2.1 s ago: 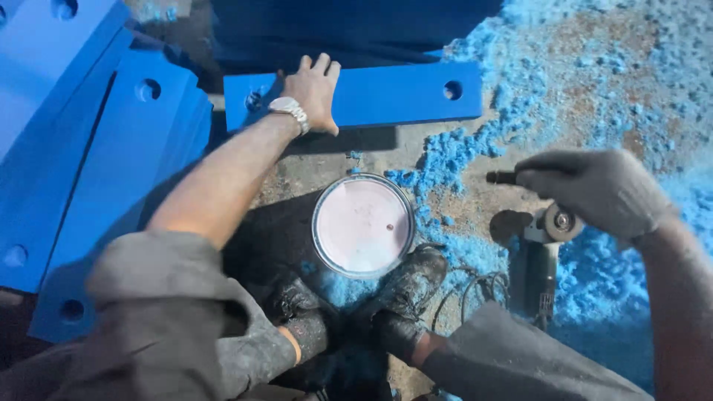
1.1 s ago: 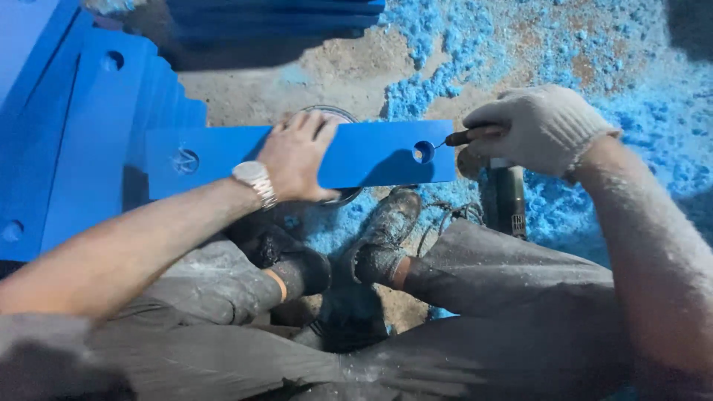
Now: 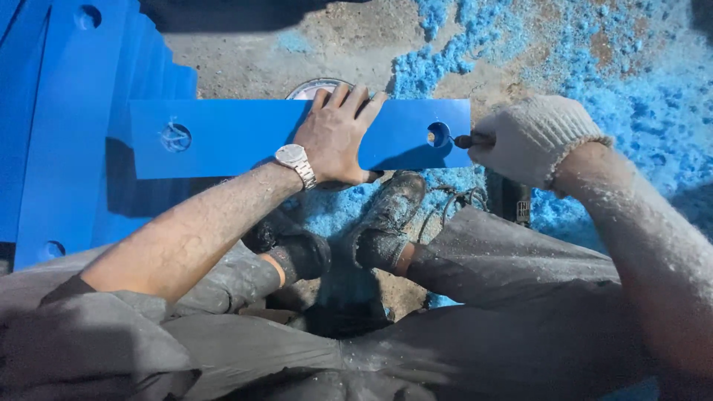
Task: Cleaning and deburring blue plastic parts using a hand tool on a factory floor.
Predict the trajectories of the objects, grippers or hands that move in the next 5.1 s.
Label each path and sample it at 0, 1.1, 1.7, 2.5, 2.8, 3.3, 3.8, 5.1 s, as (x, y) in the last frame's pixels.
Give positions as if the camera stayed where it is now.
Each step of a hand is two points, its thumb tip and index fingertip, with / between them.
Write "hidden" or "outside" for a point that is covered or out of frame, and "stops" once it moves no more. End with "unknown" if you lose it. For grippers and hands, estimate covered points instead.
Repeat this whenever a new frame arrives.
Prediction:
dark-handled deburring tool: (470, 140) (474, 122) (490, 104) (468, 111) (468, 107) (472, 135) (444, 115) (490, 90)
blue plastic plate with two holes: (303, 137) (305, 138) (332, 136) (316, 137) (315, 135) (313, 136) (312, 140) (84, 138)
left hand: (369, 178)/(379, 91) (374, 182)/(381, 92) (377, 178)/(377, 126) (363, 178)/(382, 88) (358, 175)/(382, 89) (361, 179)/(385, 90) (362, 162)/(392, 89) (208, 149)/(160, 63)
right hand: (473, 149)/(488, 145) (487, 111)/(503, 105) (506, 106)/(520, 91) (471, 120)/(479, 101) (474, 112)/(488, 103) (473, 139)/(497, 144) (436, 110)/(458, 109) (541, 64)/(549, 59)

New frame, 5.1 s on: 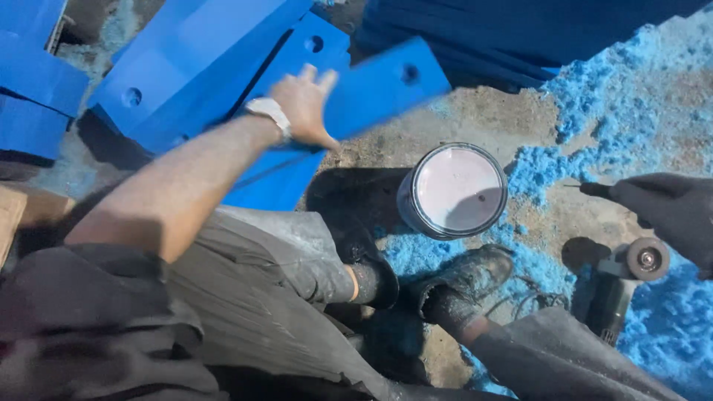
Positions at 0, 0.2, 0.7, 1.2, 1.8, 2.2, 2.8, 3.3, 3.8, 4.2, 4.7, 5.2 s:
dark-handled deburring tool: (597, 190) (604, 193) (563, 207) (582, 208) (600, 195) (582, 198) (575, 194) (580, 211) (544, 223) (560, 193) (590, 206) (618, 193)
blue plastic plate with two holes: (312, 120) (292, 91) (303, 98) stops
blue plastic plate with two holes: hidden hidden outside outside (438, 166) (424, 174) (420, 171) (422, 171) (425, 172) (428, 174) (430, 174) (451, 197)
left hand: (333, 153)/(328, 76) (315, 123)/(291, 49) (472, 41)/outside (495, 39)/(482, 10) (429, 210)/(445, 134) (439, 219)/(461, 147) (449, 215)/(488, 150) (455, 216)/(492, 152) (468, 208)/(503, 150) (470, 225)/(507, 155) (466, 225)/(503, 156) (451, 259)/(490, 223)
right hand: (663, 185)/(671, 183) (623, 195)/(636, 192) (583, 212)/(588, 209) (598, 214)/(598, 211) (619, 207)/(629, 186) (592, 200)/(597, 189) (575, 199)/(594, 195) (582, 217)/(601, 221) (547, 225)/(574, 237) (559, 188)/(579, 195) (608, 208)/(624, 211) (642, 200)/(662, 194)

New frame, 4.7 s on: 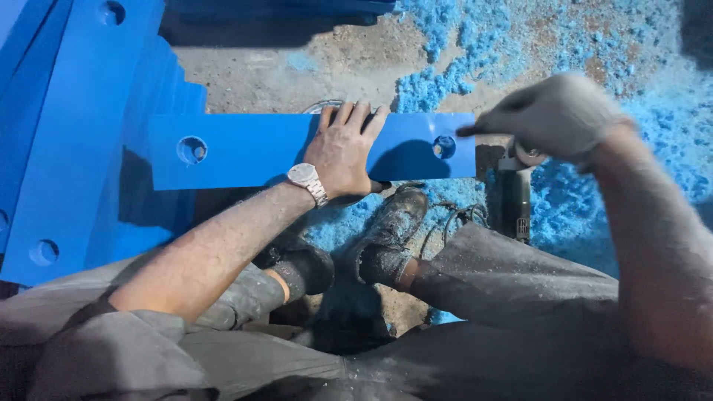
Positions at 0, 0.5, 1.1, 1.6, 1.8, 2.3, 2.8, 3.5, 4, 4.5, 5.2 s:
dark-handled deburring tool: (471, 130) (493, 109) (471, 125) (469, 123) (472, 136) (435, 145) (461, 122) (503, 104) (491, 111) (470, 136) (501, 113)
blue plastic plate with two holes: (317, 149) (349, 165) (316, 150) (315, 149) (313, 148) (318, 149) (315, 152) (324, 152) (89, 136) (60, 138) (60, 138)
left hand: (373, 187)/(382, 107) (372, 224)/(396, 176) (368, 191)/(382, 105) (368, 185)/(377, 99) (374, 186)/(378, 97) (372, 181)/(381, 102) (367, 185)/(380, 107) (348, 197)/(370, 111) (187, 147)/(154, 58) (292, 36)/outside (367, 20)/outside
right hand: (484, 129)/(502, 125) (512, 109)/(530, 97) (482, 126)/(494, 110) (473, 126)/(487, 116) (479, 138)/(494, 131) (433, 145)/(460, 146) (465, 111)/(480, 103) (521, 98)/(532, 98) (510, 102)/(520, 101) (487, 128)/(495, 132) (519, 108)/(521, 110)

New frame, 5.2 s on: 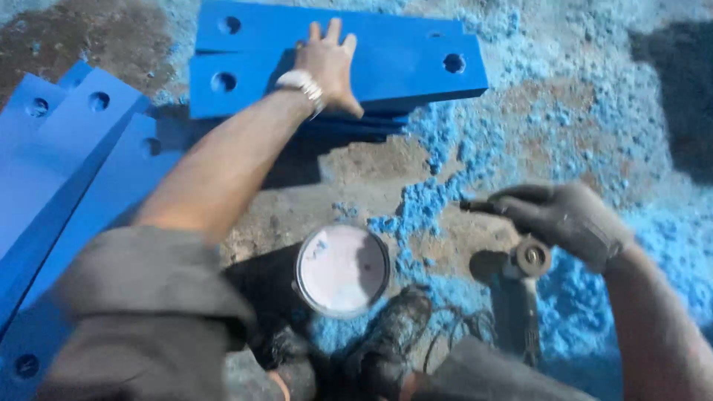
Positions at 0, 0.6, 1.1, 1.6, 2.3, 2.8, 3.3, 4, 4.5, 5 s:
dark-handled deburring tool: (480, 206) (460, 211) (440, 211) (445, 208) (421, 240) (439, 202) (480, 185) (457, 205) (446, 206) (455, 217)
blue plastic plate with two holes: (338, 74) (305, 239) (302, 242) (302, 242) (304, 244) (307, 244) (319, 254) (313, 250) (306, 245) (305, 246)
left hand: (356, 115)/(347, 39) (332, 272)/(318, 196) (347, 269)/(343, 190) (349, 268)/(344, 194) (353, 268)/(346, 193) (338, 260)/(348, 194) (335, 311)/(373, 235) (347, 272)/(367, 201) (349, 268)/(355, 190) (355, 268)/(356, 191)
right hand: (495, 205)/(499, 202) (475, 215)/(480, 195) (446, 218)/(453, 200) (446, 213)/(461, 205) (423, 238)/(450, 247) (440, 192)/(458, 184) (497, 183)/(514, 175) (470, 207)/(482, 192) (449, 214)/(469, 203) (459, 221)/(476, 211)

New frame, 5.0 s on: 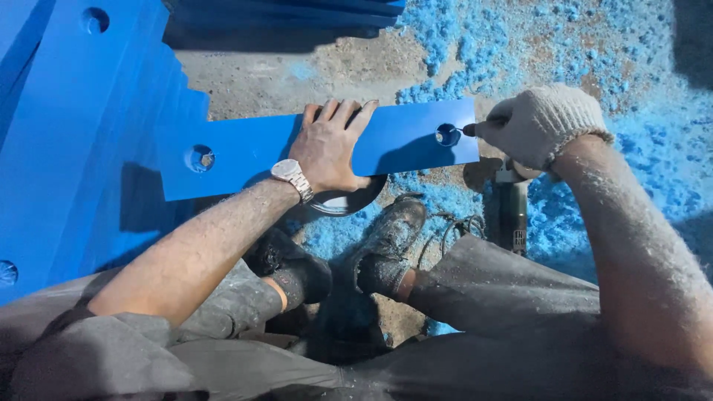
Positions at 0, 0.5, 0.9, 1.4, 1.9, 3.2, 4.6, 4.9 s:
dark-handled deburring tool: (472, 129) (441, 144) (450, 119) (478, 105) (488, 87) (468, 119) (480, 116) (475, 122)
blue plastic plate with two holes: (322, 147) (322, 145) (324, 147) (321, 143) (217, 126) (32, 115) stops
blue plastic plate with two holes: hidden hidden hidden hidden outside hidden (314, 143) (315, 143)
left hand: (368, 183)/(371, 99) (366, 185)/(372, 100) (345, 171)/(375, 103) (363, 182)/(370, 99) (279, 159)/(273, 64) unknown
right hand: (478, 131)/(495, 124) (441, 144)/(469, 151) (446, 108)/(464, 104) (493, 107)/(510, 103) (508, 78)/(514, 76) (486, 121)/(487, 113) (482, 125)/(493, 111) (476, 133)/(486, 116)

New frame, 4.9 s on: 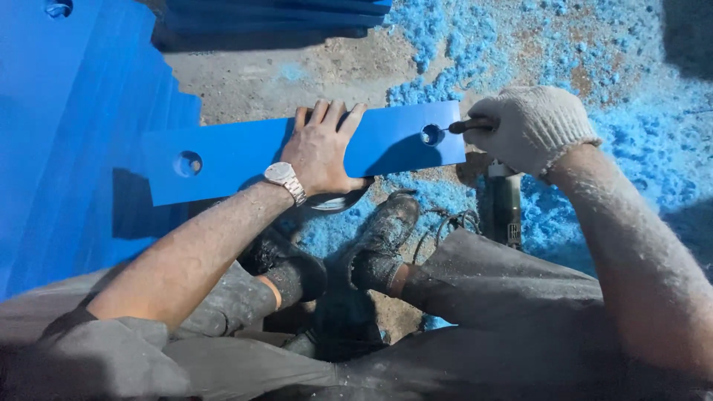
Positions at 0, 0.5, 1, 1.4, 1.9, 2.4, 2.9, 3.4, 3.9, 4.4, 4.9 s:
dark-handled deburring tool: (466, 126) (464, 141) (426, 139) (442, 117) (466, 136) (482, 109) (468, 127) (461, 124) (460, 150) (440, 121) (506, 84)
blue plastic plate with two holes: (309, 149) (308, 149) (310, 148) (313, 153) (312, 152) (338, 167) (313, 152) (313, 150) (315, 151) (316, 153) (325, 149)
left hand: (362, 187)/(359, 104) (364, 186)/(360, 103) (356, 179)/(360, 101) (357, 182)/(363, 105) (369, 190)/(363, 109) (367, 225)/(380, 184) (355, 192)/(374, 110) (361, 191)/(368, 105) (362, 188)/(370, 105) (357, 187)/(370, 106) (357, 186)/(367, 102)
right hand: (467, 137)/(477, 120) (467, 150)/(484, 147) (426, 141)/(452, 142) (444, 111)/(463, 101) (481, 134)/(497, 132) (500, 109)/(511, 104) (479, 130)/(488, 113) (465, 131)/(476, 116) (458, 153)/(489, 168) (441, 116)/(463, 114) (528, 79)/(535, 83)

